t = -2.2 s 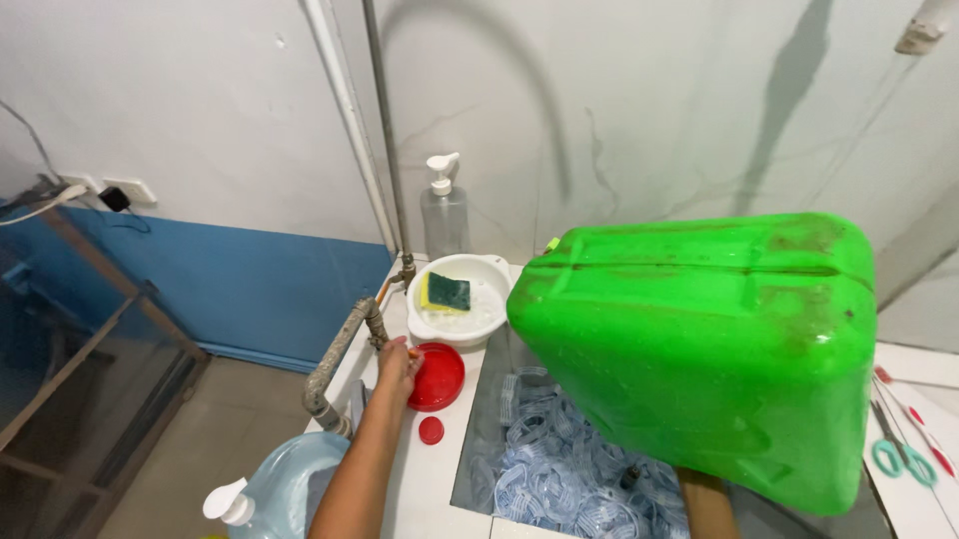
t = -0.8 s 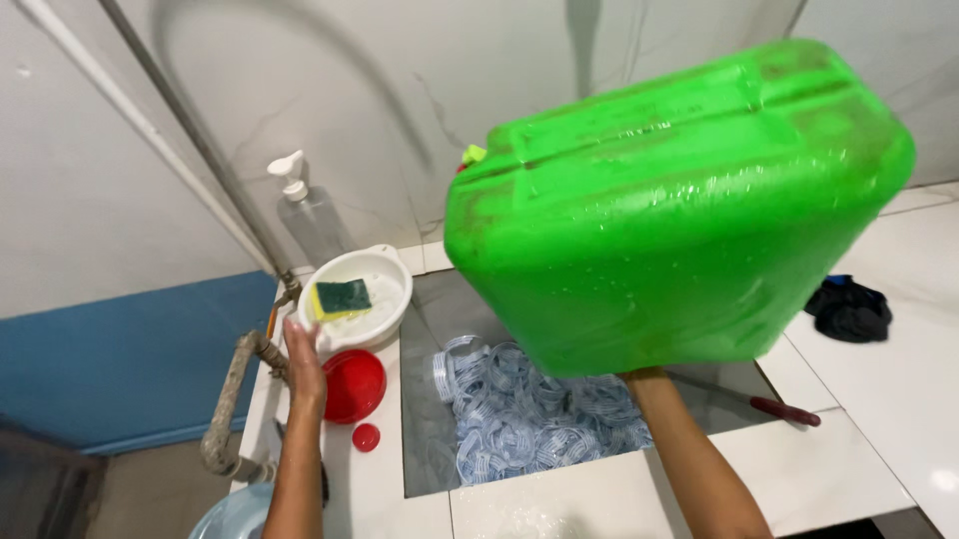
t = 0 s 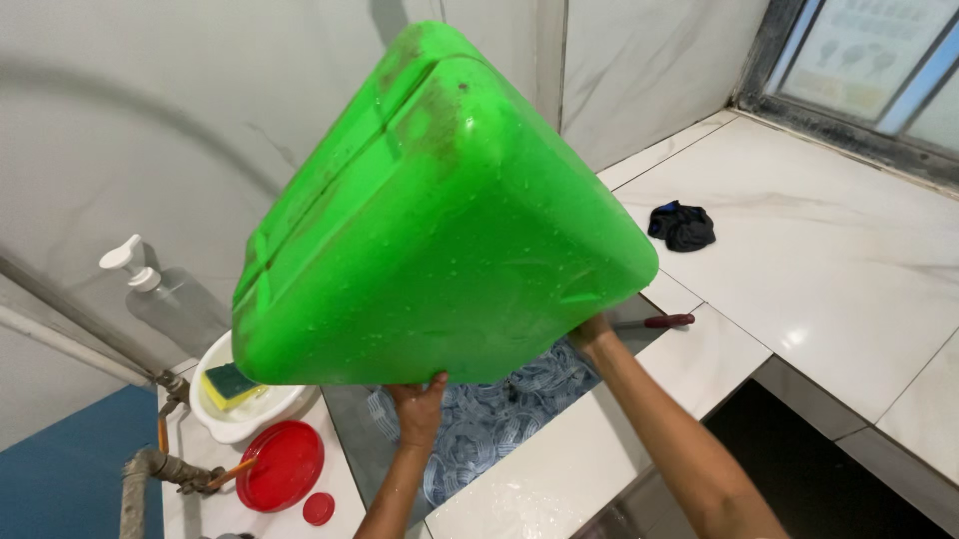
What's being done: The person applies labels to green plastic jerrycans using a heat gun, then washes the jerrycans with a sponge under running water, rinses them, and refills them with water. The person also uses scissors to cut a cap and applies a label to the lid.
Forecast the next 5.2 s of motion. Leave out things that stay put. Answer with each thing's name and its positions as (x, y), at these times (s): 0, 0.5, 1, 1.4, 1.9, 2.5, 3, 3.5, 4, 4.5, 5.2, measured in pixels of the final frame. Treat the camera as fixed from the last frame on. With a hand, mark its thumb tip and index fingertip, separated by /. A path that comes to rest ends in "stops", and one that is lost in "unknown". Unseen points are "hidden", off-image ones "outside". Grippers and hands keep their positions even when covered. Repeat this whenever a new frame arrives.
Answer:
green plastic jerrycan: (442, 232) (434, 213) (463, 219) (523, 212) (639, 194) (884, 162) outside outside stops
left hand: (443, 375)/(391, 351) (425, 361)/(364, 329) (441, 370)/(385, 333) (484, 366)/(445, 322) (573, 340)/(521, 286) (798, 279)/(734, 255) outside (952, 350)/outside (743, 319)/(757, 324) (619, 318)/(629, 321) (335, 488)/(304, 468)
right hand: (585, 278)/(556, 281) (570, 281)/(551, 283) (579, 287)/(553, 284) (629, 309)/(611, 298) (742, 325)/(721, 312) outside outside outside outside outside (508, 268)/(504, 270)

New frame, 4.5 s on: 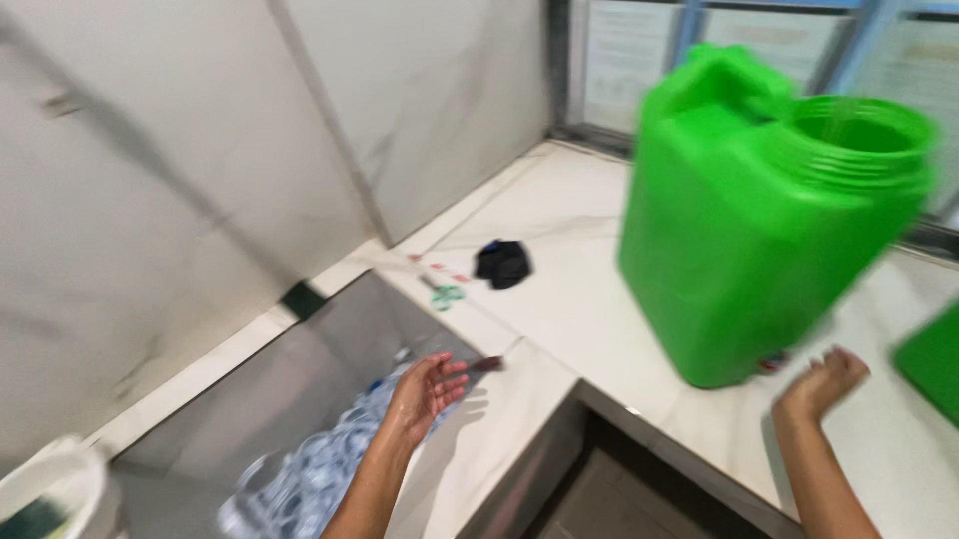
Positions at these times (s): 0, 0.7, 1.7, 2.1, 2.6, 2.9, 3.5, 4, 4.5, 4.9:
large red lid: outside outside (294, 311) (245, 312) (269, 313) (252, 299) (279, 344) (294, 316) (418, 336) (841, 394)
small red cap: hidden hidden hidden hidden (236, 375) (255, 363) hidden hidden hidden (492, 245)
left hand: (434, 361)/(448, 359) outside (293, 314)/(306, 316) (282, 350)/(276, 344) (261, 379)/(262, 379) (270, 360)/(276, 355) (279, 341)/(293, 338) (313, 328)/(312, 324) (353, 349)/(351, 361) (505, 231)/(492, 236)
right hand: (839, 346)/(840, 346) (341, 330)/(339, 333) (270, 291)/(273, 310) (309, 328)/(285, 323) (316, 340)/(298, 349) (291, 342)/(269, 331) (277, 307)/(277, 322) (334, 324)/(329, 317) (456, 309)/(458, 325) (798, 414)/(803, 398)

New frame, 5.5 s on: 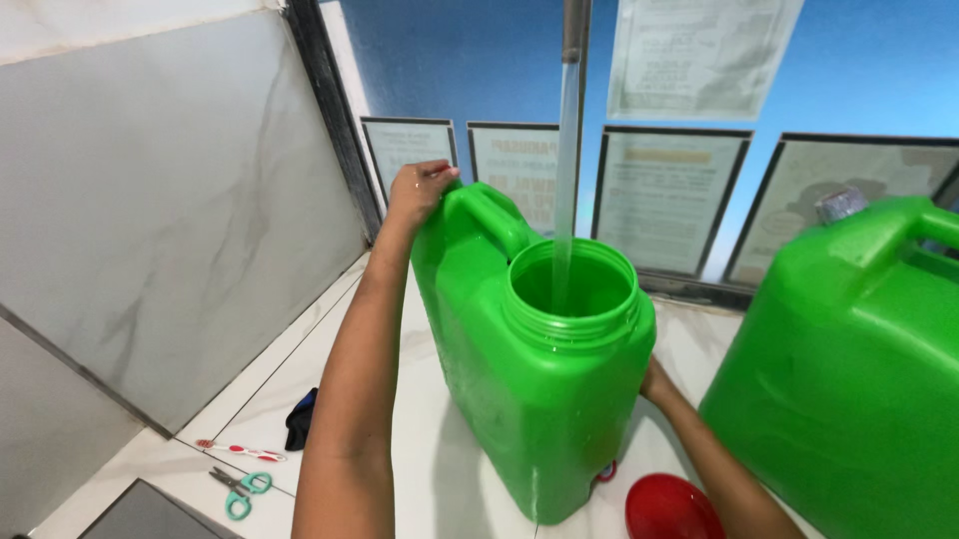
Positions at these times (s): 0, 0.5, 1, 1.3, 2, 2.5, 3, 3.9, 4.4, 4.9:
green plastic jerrycan: (527, 352) (526, 348) (524, 348) (520, 345) (524, 348) (510, 358) (514, 364) (513, 347) (515, 342) (477, 349)
small red cap: (453, 184) (451, 179) (443, 189) (448, 176) (439, 192) (432, 203) (434, 205) (435, 194) (436, 189) (389, 184)
left hand: (453, 169)/(443, 163) (457, 173)/(461, 176) (451, 170)/(439, 188) (453, 166)/(458, 180) (474, 182)/(442, 195) (454, 194)/(447, 202) (441, 202)/(453, 182) (447, 180)/(431, 201) (422, 191)/(419, 196) (417, 485)/(414, 468)
right hand: (609, 351)/(605, 339) (581, 334)/(572, 329) (587, 326)/(576, 323) (612, 342)/(603, 338) (652, 381)/(626, 374) (645, 376)/(618, 367) (646, 373)/(623, 364) (643, 369)/(621, 360) (645, 375)/(621, 374) outside

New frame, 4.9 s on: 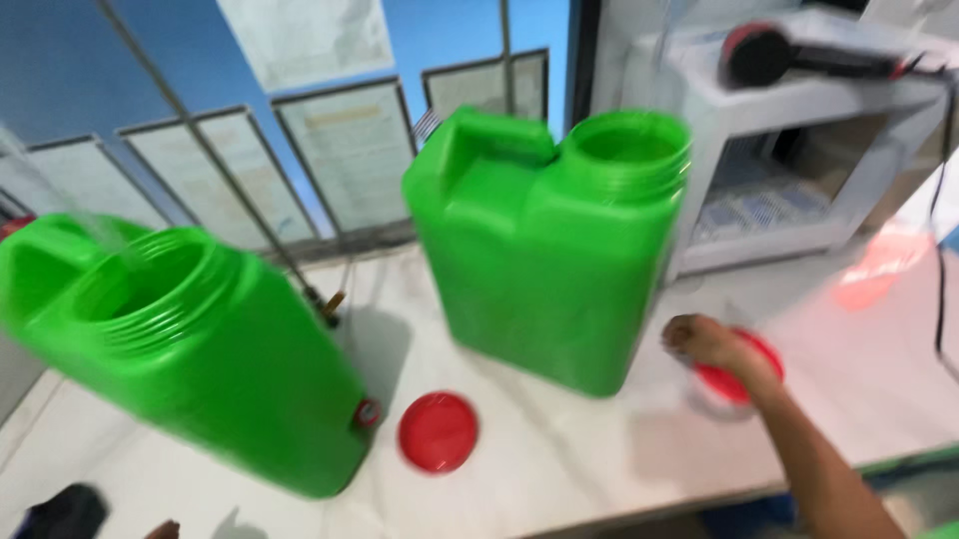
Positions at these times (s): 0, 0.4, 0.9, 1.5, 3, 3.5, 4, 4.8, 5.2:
red and black heat gun: (794, 57) (794, 57) (794, 57) (794, 57) hidden (801, 257) (582, 383) (553, 382) (546, 373)
blue-printed plastic shrink seal: hidden hidden hidden hidden (536, 448) (437, 479) (413, 434) (391, 413) (378, 401)
left hand: (204, 519)/(198, 504) (427, 474)/(431, 453) (546, 396)/(524, 372) (671, 362)/(665, 347) (532, 458)/(523, 473) (428, 481)/(424, 486) (417, 429)/(404, 424) (394, 402)/(395, 392) (404, 402)/(406, 395)
right hand: (662, 337)/(659, 336) (642, 325)/(632, 315) (714, 231)/(702, 224) (712, 212)/(710, 209) unknown

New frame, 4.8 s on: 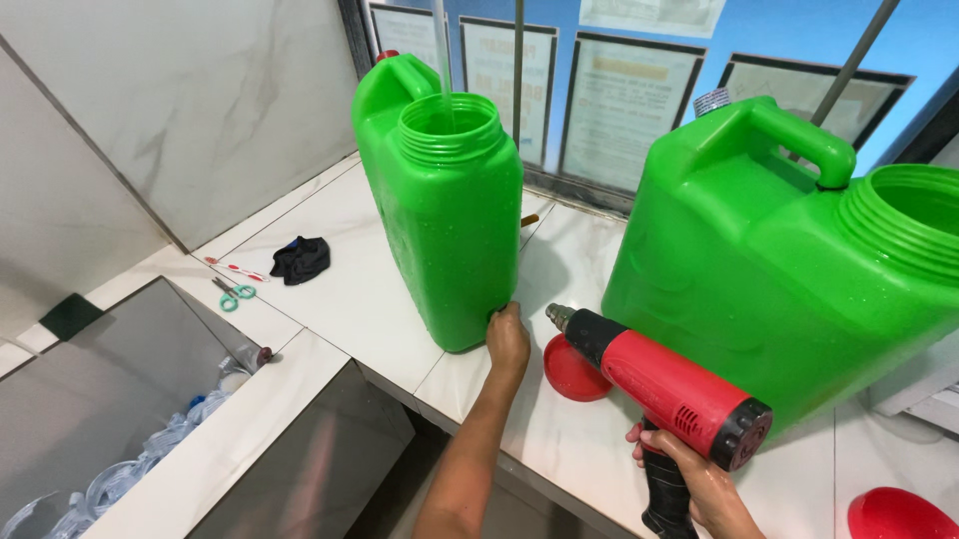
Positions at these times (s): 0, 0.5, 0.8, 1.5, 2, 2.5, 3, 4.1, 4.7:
red and black heat gun: (671, 392) (669, 379) (666, 374) (604, 359) (588, 343) (591, 337) (589, 347) outside outside
blue-printed plastic shrink seal: (505, 330) (498, 312) (502, 312) (503, 318) (500, 319) (504, 316) stops
left hand: (510, 322)/(516, 315) (515, 329)/(520, 324) (518, 329)/(521, 321) (489, 330)/(495, 322) (485, 332)/(493, 321) (489, 332)/(496, 322) (469, 355)/(481, 346) outside outside
right hand: (649, 431)/(644, 419) (647, 423)/(642, 410) (643, 417)/(635, 406) (596, 398)/(592, 397) (578, 383)/(576, 387) (580, 375)/(581, 380) (580, 383)/(576, 387) outside outside

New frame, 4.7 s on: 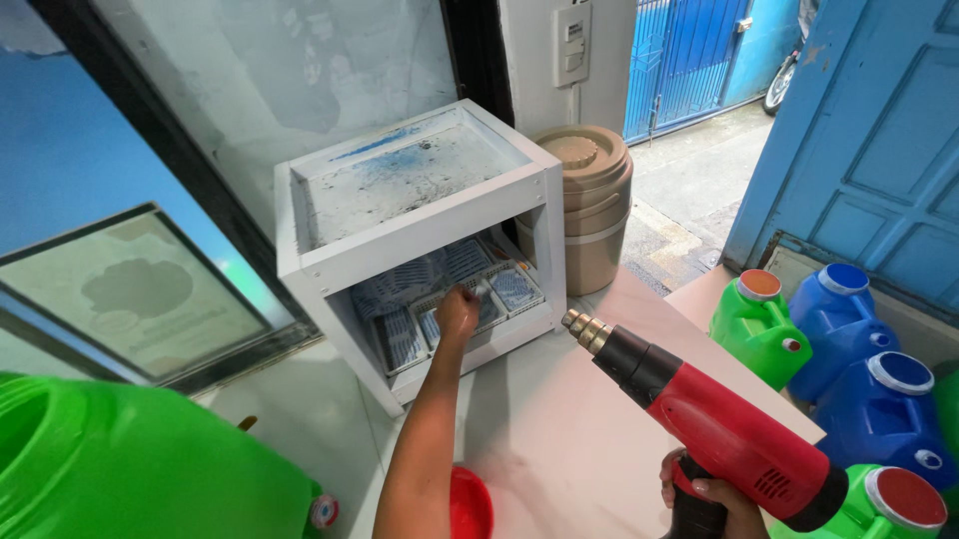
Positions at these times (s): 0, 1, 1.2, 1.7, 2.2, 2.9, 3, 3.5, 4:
red and black heat gun: (727, 434) outside outside outside hidden hidden hidden hidden hidden
left hand: (478, 297)/(473, 296) outside outside outside outside outside outside outside outside
right hand: (702, 487)/(676, 466) outside outside outside outside unknown

